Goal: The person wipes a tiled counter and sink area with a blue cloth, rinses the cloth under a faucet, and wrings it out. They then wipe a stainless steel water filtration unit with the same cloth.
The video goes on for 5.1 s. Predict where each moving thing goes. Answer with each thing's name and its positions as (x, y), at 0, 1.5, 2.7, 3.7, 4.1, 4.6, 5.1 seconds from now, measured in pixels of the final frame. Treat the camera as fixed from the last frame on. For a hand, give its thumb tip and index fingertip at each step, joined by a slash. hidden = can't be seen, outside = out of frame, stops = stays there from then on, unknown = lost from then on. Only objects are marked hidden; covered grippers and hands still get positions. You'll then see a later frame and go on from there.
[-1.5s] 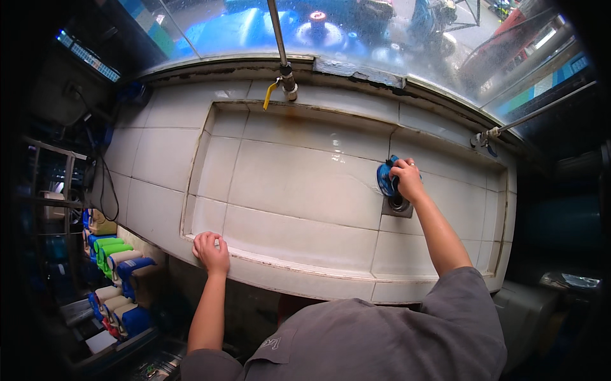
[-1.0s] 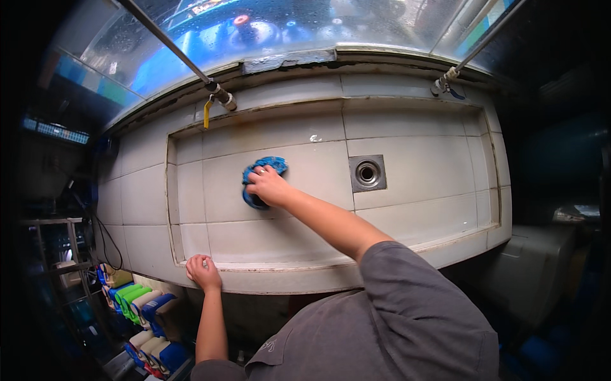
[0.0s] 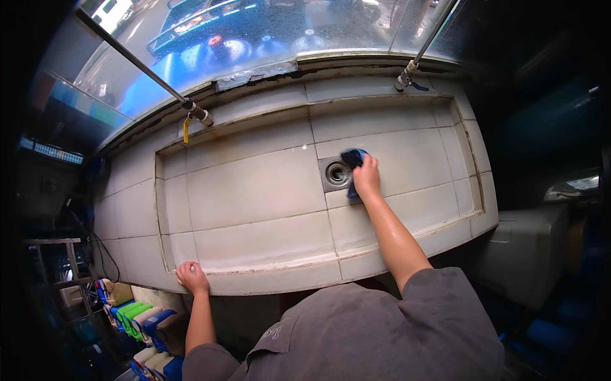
blue cloth: (354, 170) (328, 201) (344, 186) (336, 215) (335, 181) (330, 185) (338, 186)
left hand: (194, 264)/(195, 266) (327, 184)/(313, 184) (361, 185)/(355, 184) (334, 207)/(336, 203) (329, 185)/(330, 181) (334, 204)/(327, 201) (335, 210)/(336, 180)
right hand: (362, 167)/(369, 155) (340, 208)/(343, 194) (322, 205)/(330, 207) (329, 228)/(341, 229) (337, 190)/(340, 185) (334, 184)/(337, 182) (348, 197)/(343, 183)

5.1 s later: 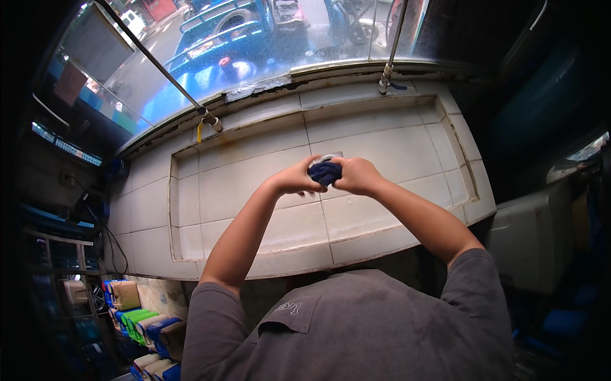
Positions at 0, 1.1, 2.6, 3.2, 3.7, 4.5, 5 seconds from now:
blue cloth: (326, 172) (327, 174) (309, 190) (272, 213) (178, 254) (165, 212) (208, 130)
left hand: (322, 193)/(324, 168) (322, 176)/(321, 174) (316, 210)/(314, 207) (254, 216)/(253, 206) (169, 267)/(163, 264) (180, 217)/(167, 204) (213, 135)/(213, 125)
right hand: (334, 182)/(330, 171) (330, 178)/(331, 174) (302, 180)/(304, 175) (277, 204)/(276, 204) (180, 230)/(180, 228) (299, 254)/(300, 246) (328, 300)/(327, 295)

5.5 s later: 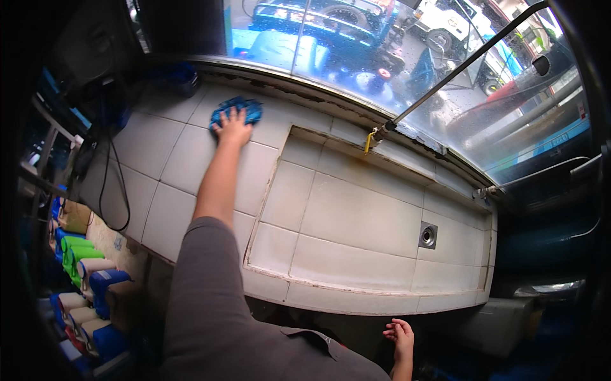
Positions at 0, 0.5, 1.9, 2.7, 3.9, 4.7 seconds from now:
blue cloth: (236, 114) (232, 265) (159, 170) (155, 104) (254, 165) hidden
left hand: (249, 127)/(243, 110) (251, 287)/(246, 265) (171, 174)/(159, 157) (155, 104)/(152, 99) (264, 179)/(270, 161) unknown
right hand: (398, 324)/(393, 321) (392, 309)/(386, 306) (374, 311)/(369, 310) (333, 355)/(331, 354) (312, 326)/(311, 323) (145, 141)/(148, 141)

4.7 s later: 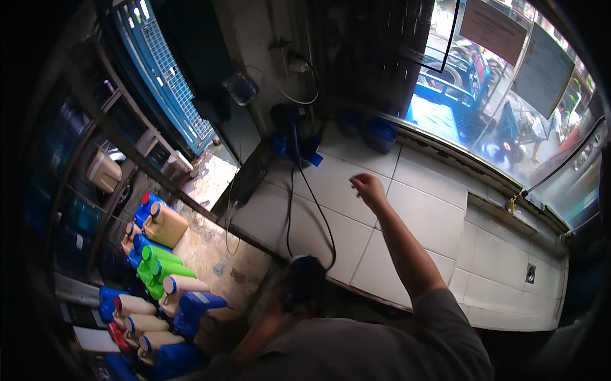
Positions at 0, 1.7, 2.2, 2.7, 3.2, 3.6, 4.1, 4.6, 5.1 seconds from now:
blue cloth: hidden hidden (304, 238) (266, 235) (309, 207) (340, 162) (437, 188) (466, 186) (382, 211)
right hand: (355, 184)/(354, 184) (442, 166)/(441, 170) (354, 130)/(355, 129) (359, 126)/(359, 127) (383, 232)/(389, 228) (447, 305)/(447, 304) (458, 344)/(458, 342) (455, 368)/(453, 365) (466, 347)/(465, 344)

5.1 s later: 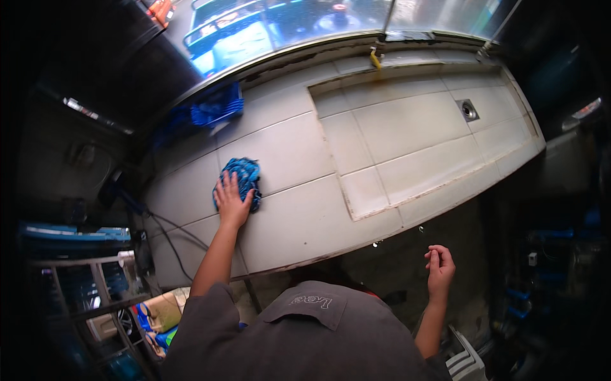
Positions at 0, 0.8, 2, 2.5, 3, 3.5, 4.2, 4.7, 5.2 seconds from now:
blue cloth: (239, 184) (258, 213) (160, 216) (186, 267) (314, 216) (392, 216) (454, 184) (426, 198) (447, 192)
black power cord: (180, 243) (180, 243) (115, 257) (147, 245) (175, 257) stops
left hand: (251, 191)/(233, 173) (224, 271)/(210, 262) (108, 281)/(108, 272) (141, 275)/(138, 269) (175, 283)/(169, 274) (188, 278)/(189, 273) (306, 231)/(313, 228) (413, 214)/(420, 212) (433, 205)/(442, 203)
right hand: (434, 253)/(430, 250) (254, 231)/(246, 206) (166, 226)/(157, 222) (192, 281)/(180, 275) (295, 220)/(304, 203) (380, 215)/(394, 207) (450, 174)/(462, 188) (409, 216)/(416, 194) (454, 187)/(450, 188)

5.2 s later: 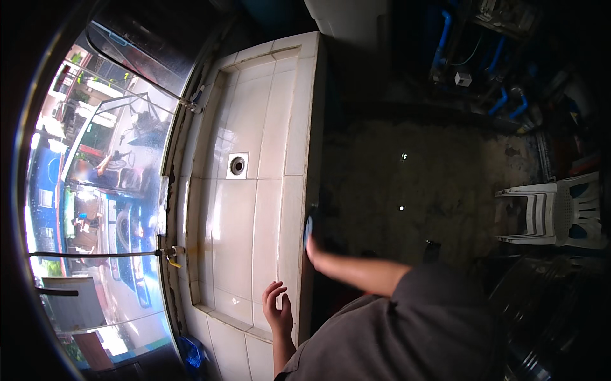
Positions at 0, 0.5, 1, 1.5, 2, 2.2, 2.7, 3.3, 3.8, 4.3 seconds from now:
blue cloth: (309, 229) (319, 114) (314, 110) (308, 107) (306, 50) (304, 113) (310, 52) (310, 163) (365, 143) (327, 140)
left hand: (285, 296)/(285, 290) (269, 278)/(269, 273) (243, 203)/(245, 196) (282, 152)/(283, 144) (284, 157)/(284, 148) (286, 148)/(286, 139) (307, 189)/(303, 181) (305, 189)/(284, 185) (373, 155)/(356, 145) (323, 173)/(290, 141)
right hand: (304, 225)/(312, 216) (313, 115)/(312, 117) (318, 129)/(309, 143) (305, 130)/(296, 117) (297, 64)/(297, 48) (305, 137)/(292, 125) (302, 60)/(303, 47) (309, 138)/(296, 146) (370, 137)/(354, 157) (324, 126)/(313, 158)

